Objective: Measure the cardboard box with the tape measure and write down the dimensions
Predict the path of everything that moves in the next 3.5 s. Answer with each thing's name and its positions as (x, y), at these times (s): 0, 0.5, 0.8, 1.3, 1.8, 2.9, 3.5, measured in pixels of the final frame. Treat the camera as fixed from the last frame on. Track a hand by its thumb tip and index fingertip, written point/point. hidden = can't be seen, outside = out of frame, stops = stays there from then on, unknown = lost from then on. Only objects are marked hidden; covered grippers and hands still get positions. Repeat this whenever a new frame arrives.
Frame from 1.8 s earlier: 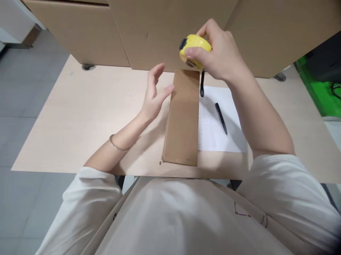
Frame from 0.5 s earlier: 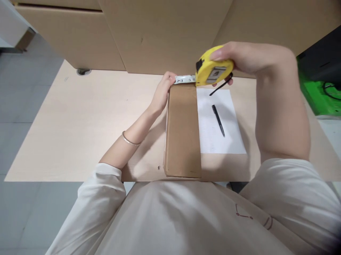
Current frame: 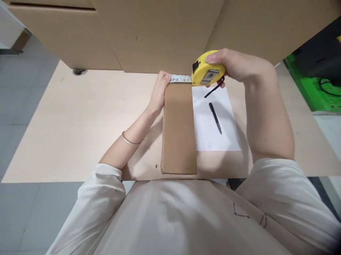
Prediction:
brown cardboard box: (179, 127) (181, 126) (176, 123) (158, 125) (177, 134) stops
yellow tape measure: (208, 69) (181, 64) (180, 51) (223, 56) (182, 94) (158, 96) (169, 96)
left hand: (169, 69)/(168, 82) (178, 90)/(172, 79) (170, 92)/(167, 83) (149, 102)/(147, 95) (163, 118)/(157, 109) (164, 111)/(158, 101) (157, 95)/(158, 102)
right hand: (199, 65)/(199, 72) (170, 61)/(178, 69) (173, 37)/(177, 49) (221, 51)/(214, 55) (171, 90)/(179, 95) (145, 95)/(159, 95) (159, 93)/(168, 96)

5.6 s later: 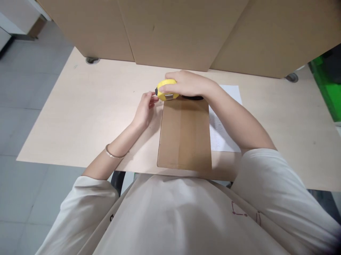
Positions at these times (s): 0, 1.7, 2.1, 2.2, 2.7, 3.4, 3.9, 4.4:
brown cardboard box: (185, 133) (191, 127) (191, 132) (191, 132) (192, 129) stops
yellow tape measure: (167, 90) (223, 109) (157, 100) (156, 101) (168, 101) (248, 107) (246, 108) (237, 106)
left hand: (151, 88)/(156, 96) (165, 116)/(160, 96) (171, 117)/(170, 111) (172, 117)/(170, 112) (159, 103)/(164, 105) (157, 100)/(162, 106) stops
right hand: (156, 92)/(170, 89) (214, 102)/(221, 106) (140, 95)/(160, 97) (139, 96)/(159, 99) (153, 96)/(173, 101) (246, 106)/(245, 105) (244, 104)/(241, 103) (227, 105)/(228, 104)

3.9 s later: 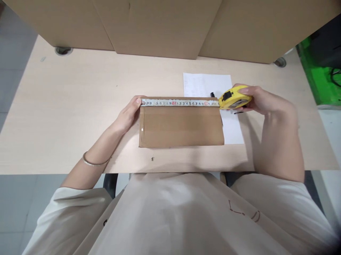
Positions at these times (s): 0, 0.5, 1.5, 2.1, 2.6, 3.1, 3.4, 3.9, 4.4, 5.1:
yellow tape measure: (235, 98) (225, 96) (162, 110) stops
black pen: (213, 95) (213, 95) (213, 95) (264, 104) (254, 120) (250, 118) (250, 118) (249, 120) stops
left hand: (141, 95)/(148, 100) (140, 96)/(148, 100) (148, 127)/(151, 95) (144, 126)/(148, 96) (141, 128)/(145, 98) (140, 130)/(146, 97) (132, 135)/(145, 97) (141, 130)/(146, 98) stops
right hand: (234, 93)/(230, 92) (216, 96)/(217, 95) (220, 106)/(228, 116) (222, 106)/(237, 106) (207, 126)/(222, 126) (206, 127)/(219, 128) stops

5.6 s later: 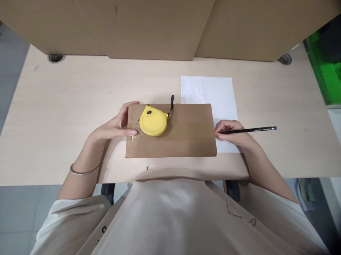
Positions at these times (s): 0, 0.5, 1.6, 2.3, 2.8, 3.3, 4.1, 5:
brown cardboard box: (171, 130) (171, 130) (171, 130) (172, 130) (174, 130) (175, 130) (156, 123) (170, 123)
yellow tape measure: (153, 121) (153, 121) (153, 121) (153, 121) (153, 120) (258, 97) (270, 72) (191, 26)
black pen: (247, 130) (247, 131) (249, 126) (214, 110) (215, 118) stops
left hand: (136, 137)/(140, 104) (136, 137)/(140, 104) (136, 136)/(140, 104) (138, 135)/(141, 104) (139, 135)/(142, 103) (126, 133)/(141, 105) (120, 172)/(67, 124) (148, 98)/(132, 53)
right hand: (205, 136)/(218, 135) (204, 135)/(218, 135) (204, 133)/(222, 134) (208, 120)/(223, 126) (146, 134)/(151, 114) (267, 97)/(246, 89) (281, 71)/(248, 64) outside/(175, 30)

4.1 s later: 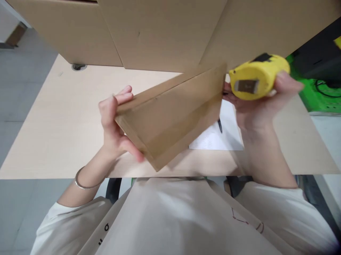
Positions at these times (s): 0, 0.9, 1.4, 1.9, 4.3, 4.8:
brown cardboard box: (173, 115) (181, 118) (181, 124) (182, 125) hidden (175, 133)
yellow tape measure: (258, 77) (199, 46) (190, 52) (182, 58) (198, 68) (164, 86)
left hand: (137, 160)/(111, 108) (166, 95)/(154, 63) (173, 77)/(172, 74) (168, 64)/(174, 74) unknown
right hand: (265, 76)/(242, 73) (199, 25)/(186, 49) unknown

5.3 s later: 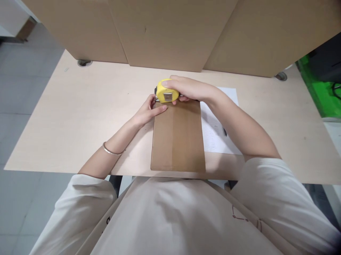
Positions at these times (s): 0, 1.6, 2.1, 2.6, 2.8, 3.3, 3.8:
brown cardboard box: hidden (180, 135) (180, 135) (180, 135) (180, 135) (172, 122) (178, 125)
yellow tape measure: (167, 91) (215, 96) (200, 90) (164, 86) (195, 64) (223, 77) (240, 133)
right hand: (156, 85)/(169, 95) (211, 88)/(211, 97) (194, 82)/(194, 92) (154, 71)/(165, 88) (192, 46)/(189, 64) (226, 63)/(215, 78) (243, 122)/(230, 127)

